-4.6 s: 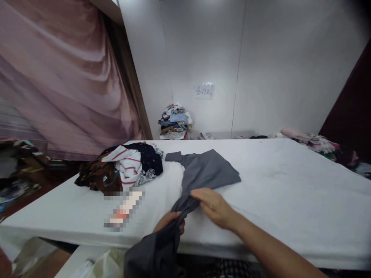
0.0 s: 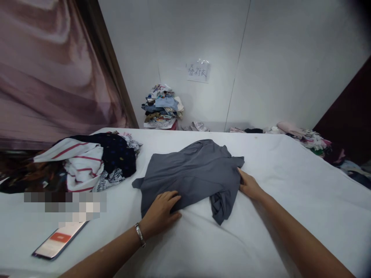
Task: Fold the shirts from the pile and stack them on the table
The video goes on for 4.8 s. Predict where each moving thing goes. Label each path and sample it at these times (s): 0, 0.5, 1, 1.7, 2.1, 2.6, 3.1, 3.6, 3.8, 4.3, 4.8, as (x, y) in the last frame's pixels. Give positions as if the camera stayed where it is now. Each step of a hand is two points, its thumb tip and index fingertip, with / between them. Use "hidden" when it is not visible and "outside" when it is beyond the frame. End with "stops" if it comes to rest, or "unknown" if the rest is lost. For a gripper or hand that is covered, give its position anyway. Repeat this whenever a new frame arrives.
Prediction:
grey long-sleeved shirt: (191, 175) (189, 177) (193, 177) (194, 177) (191, 172) (191, 171) (191, 171) (191, 170) (190, 170) (181, 174) (188, 174)
left hand: (178, 214)/(182, 198) (174, 207)/(179, 202) (164, 208)/(177, 199) (144, 226)/(152, 222) (151, 193)/(154, 193) (151, 181)/(153, 178) (153, 181)/(154, 180) (163, 187)/(164, 182) (170, 195)/(172, 190) (190, 187)/(201, 191) (175, 205)/(177, 212)
right hand: (238, 183)/(235, 167) (237, 177)/(237, 162) (346, 205)/(340, 199) (269, 196)/(264, 192) (242, 157)/(239, 155) (244, 173)/(245, 175) (247, 172)/(247, 174) (264, 180)/(265, 180) (275, 176)/(275, 180) (214, 163)/(210, 156) (239, 175)/(233, 163)

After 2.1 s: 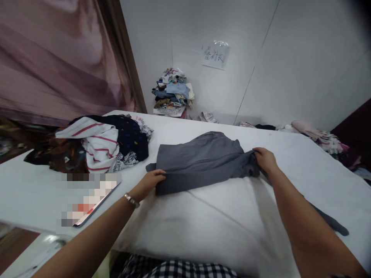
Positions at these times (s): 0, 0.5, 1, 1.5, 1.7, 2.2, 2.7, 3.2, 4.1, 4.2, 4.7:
grey long-sleeved shirt: (203, 162) (202, 161) (202, 161) (202, 160) (201, 160) (195, 164) (200, 164) (200, 159) (204, 162) stops
left hand: (164, 178)/(167, 178) (164, 166)/(165, 164) (165, 167)/(165, 166) (175, 174)/(175, 169) (181, 182)/(183, 178) (206, 177)/(214, 182) (189, 192)/(190, 198) (161, 181)/(164, 179) (165, 160)/(164, 159) (160, 150)/(161, 149) (163, 179)/(170, 180)
right hand: (257, 152)/(252, 150) (256, 168)/(256, 171) (259, 168)/(258, 170) (275, 178)/(275, 177) (289, 175)/(288, 179) (234, 156)/(228, 148) (251, 170)/(245, 158) (249, 170)/(243, 161) (250, 163)/(246, 161) (250, 157)/(246, 155) (254, 169)/(249, 166)

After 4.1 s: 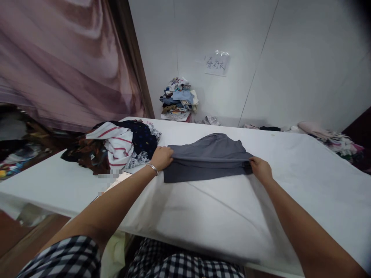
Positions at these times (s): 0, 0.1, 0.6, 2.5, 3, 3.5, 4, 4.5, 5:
grey long-sleeved shirt: (208, 159) (208, 159) (208, 159) (211, 161) (211, 170) (209, 173) (202, 178) (200, 180) (207, 178)
left hand: (172, 157)/(172, 157) (169, 148)/(169, 147) (171, 174)/(177, 175) (172, 176)/(170, 170) (163, 191)/(165, 181) (170, 155)/(169, 152) (178, 163)/(179, 166) (181, 147)/(177, 147) (180, 137)/(176, 138)
right hand: (251, 160)/(248, 159) (251, 155)/(248, 154) (255, 166)/(250, 164) (248, 165)/(249, 161) (256, 181)/(255, 176) (235, 152)/(233, 151) (195, 144)/(193, 145) (208, 132)/(208, 132) (223, 141)/(225, 140)

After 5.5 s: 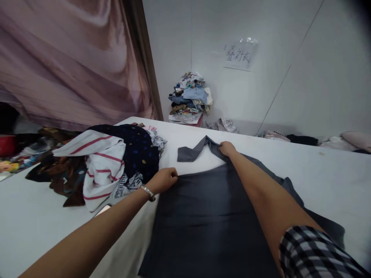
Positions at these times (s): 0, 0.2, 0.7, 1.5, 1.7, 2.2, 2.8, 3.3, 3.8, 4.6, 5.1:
grey long-sleeved shirt: (220, 216) (216, 214) (228, 212) (231, 227) (233, 226) (233, 227) (233, 232) (232, 229) (229, 222) (219, 219) (218, 220)
left hand: (176, 178)/(177, 180) (180, 169)/(177, 171) (172, 178)/(177, 177) (172, 202)/(175, 204) (180, 203)/(180, 200) (221, 175)/(235, 169) (210, 196)/(215, 195) (186, 194)/(179, 193) (177, 194)/(171, 196) (167, 196)/(166, 185) (169, 192)/(166, 187)
right hand: (219, 147)/(219, 146) (227, 141)/(225, 141) (242, 140)/(241, 138) (293, 208)/(287, 194) (286, 217)/(276, 190) (281, 237)/(257, 205) (299, 225)/(272, 202) (283, 193)/(282, 189) (281, 180)/(277, 174) (283, 182)/(277, 176) (275, 182)/(270, 175)

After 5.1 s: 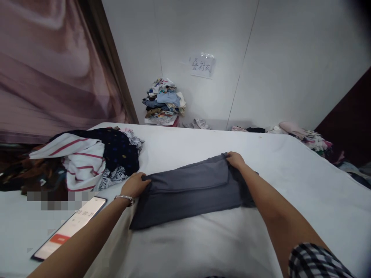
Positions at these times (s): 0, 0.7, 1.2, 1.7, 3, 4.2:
grey long-sleeved shirt: (191, 193) (208, 189) (209, 189) (209, 188) (188, 198) (199, 194)
left hand: (149, 180)/(146, 177) (147, 180)/(143, 187) (158, 180)/(150, 180) (161, 178)/(157, 177) unknown
right hand: (229, 160)/(226, 155) (204, 175)/(202, 168) (203, 202)/(197, 193) (221, 197)/(216, 194) (238, 183)/(234, 179) (217, 195)/(213, 183)

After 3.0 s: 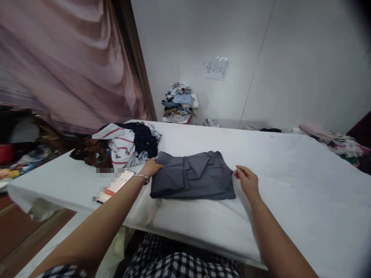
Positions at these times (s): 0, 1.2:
grey long-sleeved shirt: (194, 178) (203, 177)
right hand: (237, 169)/(235, 167) (218, 178)/(216, 169)

